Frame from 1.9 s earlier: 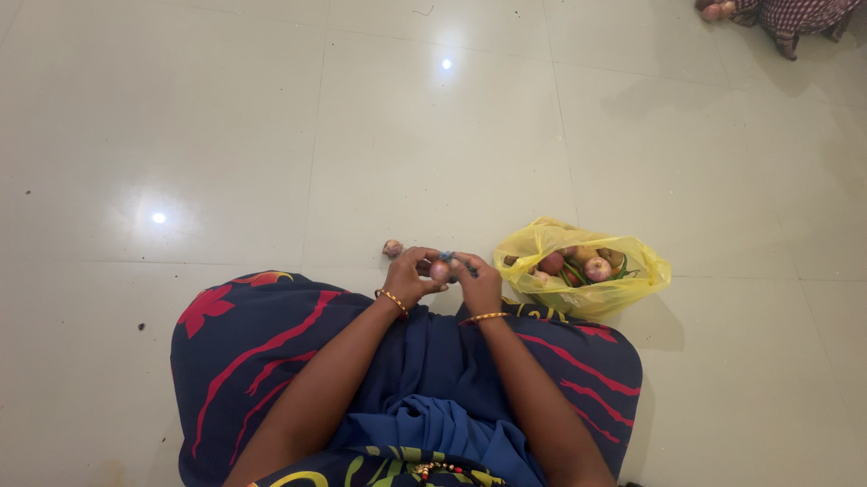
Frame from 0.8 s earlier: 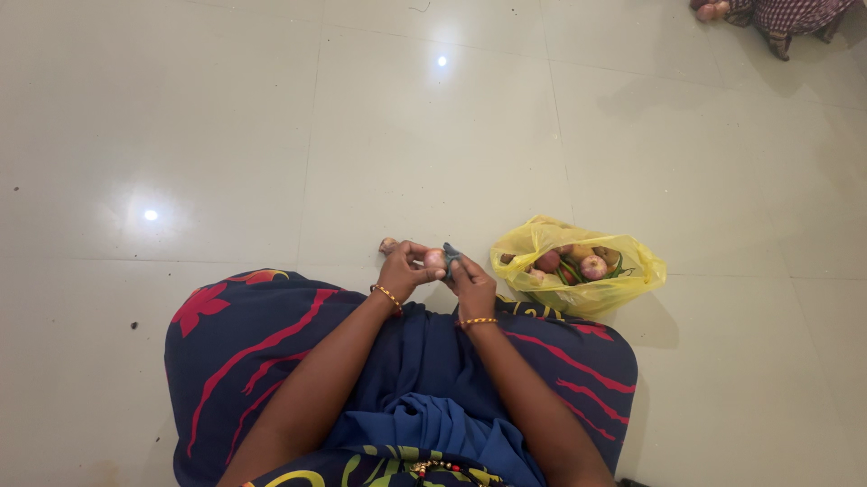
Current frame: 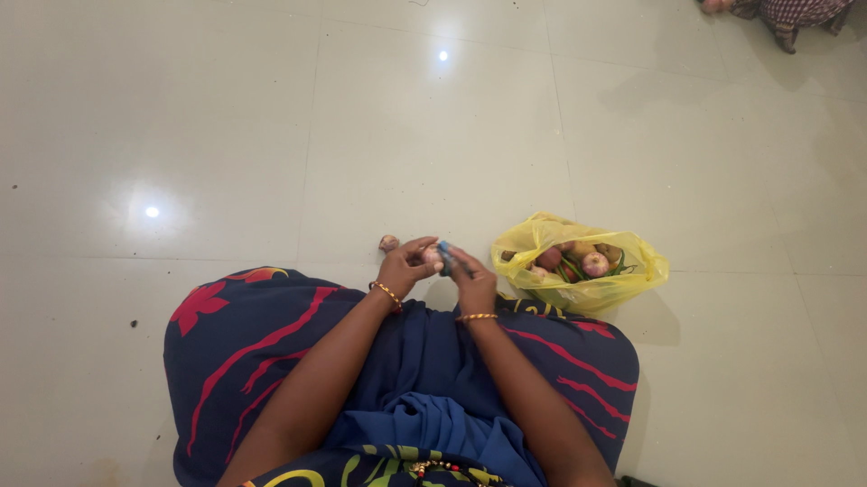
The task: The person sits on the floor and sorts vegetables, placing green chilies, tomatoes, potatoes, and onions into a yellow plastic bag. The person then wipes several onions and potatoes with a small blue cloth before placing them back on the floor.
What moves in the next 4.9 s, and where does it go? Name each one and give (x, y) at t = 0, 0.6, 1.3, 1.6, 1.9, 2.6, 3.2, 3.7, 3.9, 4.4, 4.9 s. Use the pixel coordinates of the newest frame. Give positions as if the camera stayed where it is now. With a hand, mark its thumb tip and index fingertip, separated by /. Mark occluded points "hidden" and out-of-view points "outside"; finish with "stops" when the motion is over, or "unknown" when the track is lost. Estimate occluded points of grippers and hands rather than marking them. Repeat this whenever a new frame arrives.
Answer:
small blue cloth: (446, 254) (432, 252) (437, 256) (454, 256) (437, 255) (438, 256) (444, 264) (443, 267) (442, 266) (548, 256) (540, 259)
orange-red onion: (432, 256) (422, 254) (426, 258) (438, 259) (426, 255) (427, 257) (376, 226) (378, 235) stops
left hand: (440, 266)/(434, 240) (432, 264)/(421, 250) (439, 272)/(425, 256) (436, 269)/(435, 247) (437, 270)/(429, 253) (438, 274)/(431, 247) (382, 236)/(372, 218) (377, 241)/(374, 226) (378, 240)/(373, 227) (378, 241)/(370, 227) (414, 266)/(413, 245)
right hand: (452, 262)/(450, 249) (441, 268)/(437, 254) (446, 270)/(443, 255) (455, 261)/(453, 249) (446, 270)/(443, 257) (446, 268)/(445, 254) (446, 271)/(443, 258) (445, 273)/(442, 260) (445, 274)/(441, 261) (553, 254)/(551, 248) (528, 260)/(542, 252)

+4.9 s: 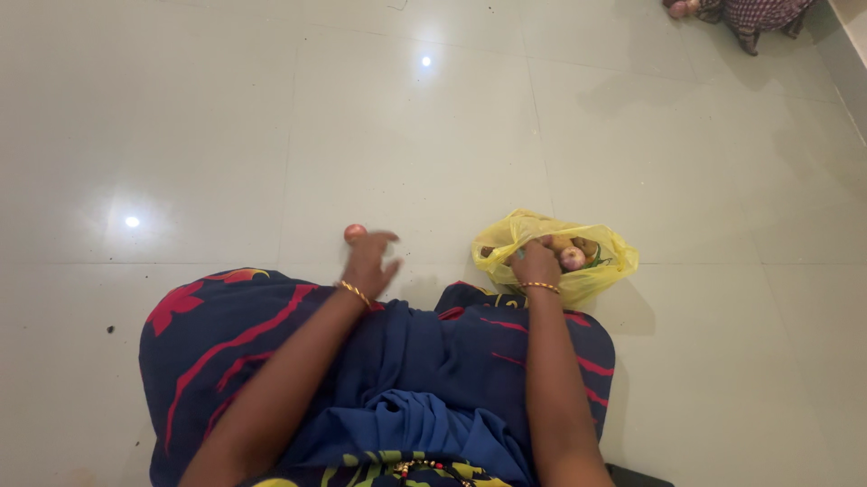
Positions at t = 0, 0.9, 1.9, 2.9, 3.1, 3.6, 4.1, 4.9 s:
small blue cloth: (522, 253) hidden (447, 246) (413, 253) (437, 251) stops
left hand: (397, 262)/(395, 241) (416, 274)/(413, 260) (428, 270)/(422, 246) (429, 274)/(422, 245) (433, 276)/(423, 244) (428, 262)/(423, 229) (428, 276)/(432, 242) (430, 275)/(429, 242)
right hand: (510, 255)/(523, 246) (510, 263)/(531, 253) (459, 251)/(453, 235) (431, 267)/(419, 255) (443, 251)/(440, 241) (437, 261)/(440, 244) (447, 252)/(440, 238) (442, 256)/(436, 241)

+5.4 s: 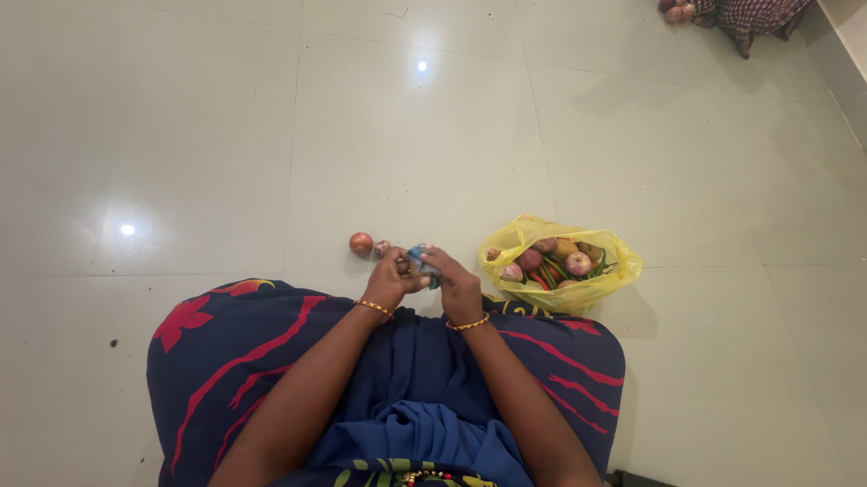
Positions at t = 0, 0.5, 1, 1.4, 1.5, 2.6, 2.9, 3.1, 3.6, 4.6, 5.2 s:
small blue cloth: (421, 258) (438, 257) (410, 267) (428, 261) (431, 260) (413, 262) (426, 263) (419, 263) (429, 261) (418, 261) (439, 269)

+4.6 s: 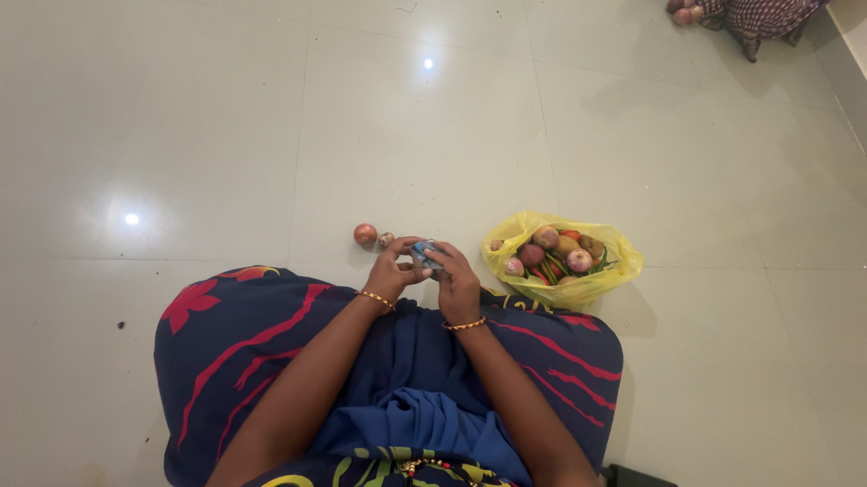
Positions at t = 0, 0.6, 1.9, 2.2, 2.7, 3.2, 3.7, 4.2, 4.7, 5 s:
small blue cloth: (424, 254) (444, 263) (424, 248) (441, 249) (425, 247) (437, 254) (437, 255) (437, 255) (441, 252) (448, 251)
left hand: (429, 272)/(422, 242) (427, 267)/(422, 241) (423, 262)/(425, 239) (432, 271)/(433, 247) (433, 274)/(429, 246) (422, 257)/(419, 232) (432, 278)/(433, 244) (413, 248)/(421, 245) (430, 267)/(434, 251) (428, 264)/(431, 254)
right hand: (440, 268)/(432, 251) (446, 266)/(442, 256) (433, 266)/(422, 246) (448, 253)/(440, 236) (437, 264)/(424, 245) (438, 260)/(436, 244) (438, 269)/(428, 249) (431, 263)/(436, 243) (438, 259)/(442, 242) (447, 255)/(448, 238)

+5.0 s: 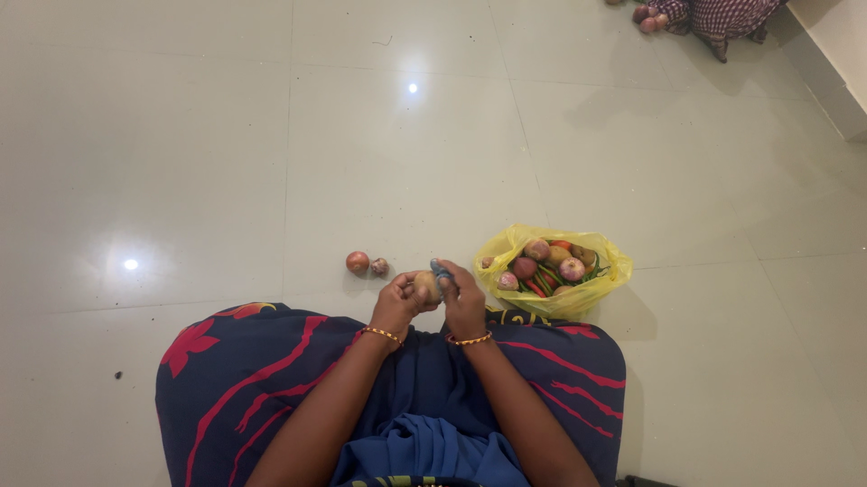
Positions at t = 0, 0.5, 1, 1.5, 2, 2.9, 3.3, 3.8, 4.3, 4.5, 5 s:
small blue cloth: (442, 272) (434, 276) (440, 273) (436, 274) (423, 277) (423, 278) (438, 280) (425, 281) (436, 280) (422, 279) (440, 285)
light brown potato: (425, 285) (419, 280) (424, 285) (425, 286) (415, 283) (411, 277) (417, 275) (418, 278) (416, 275) (412, 272) (428, 292)
left hand: (424, 286)/(426, 276) (422, 281)/(422, 269) (431, 292)/(431, 278) (428, 293)/(423, 273) (420, 293)/(418, 272) (416, 281)/(412, 268) (417, 284)/(411, 264) (421, 278)/(425, 267) (410, 276)/(419, 263) (410, 275)/(418, 262) (431, 301)/(431, 280)
right hand: (441, 276)/(441, 259) (434, 283)/(431, 262) (438, 281)/(438, 263) (442, 277)/(435, 264) (431, 288)/(422, 275) (426, 290)/(424, 272) (434, 287)/(432, 268) (428, 285)/(424, 270) (430, 285)/(432, 265) (425, 290)/(425, 270) (442, 281)/(434, 270)

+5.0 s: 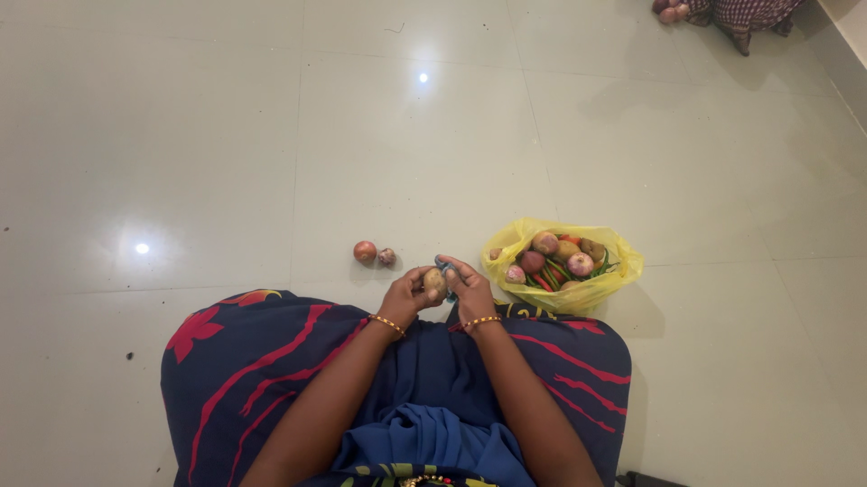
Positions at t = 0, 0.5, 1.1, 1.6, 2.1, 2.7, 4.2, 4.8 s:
small blue cloth: (446, 275) (426, 274) (442, 280) (428, 278) (433, 286) (438, 252) (544, 263) (536, 251)
light brown potato: (433, 281) (413, 270) (425, 275) (418, 277) (422, 284) (427, 254) stops
left hand: (436, 290)/(437, 269) (415, 273)/(416, 261) (418, 280)/(415, 268) (423, 280)/(428, 269) (417, 276)/(422, 271) (333, 243)/(331, 232) (349, 263)/(343, 253) (415, 310)/(411, 294)
right hand: (447, 271)/(440, 260) (424, 290)/(424, 267) (439, 280)/(437, 263) (435, 284)/(428, 268) (419, 300)/(424, 267) (421, 261)/(436, 243) (535, 262)/(540, 253) (523, 255)/(540, 244)

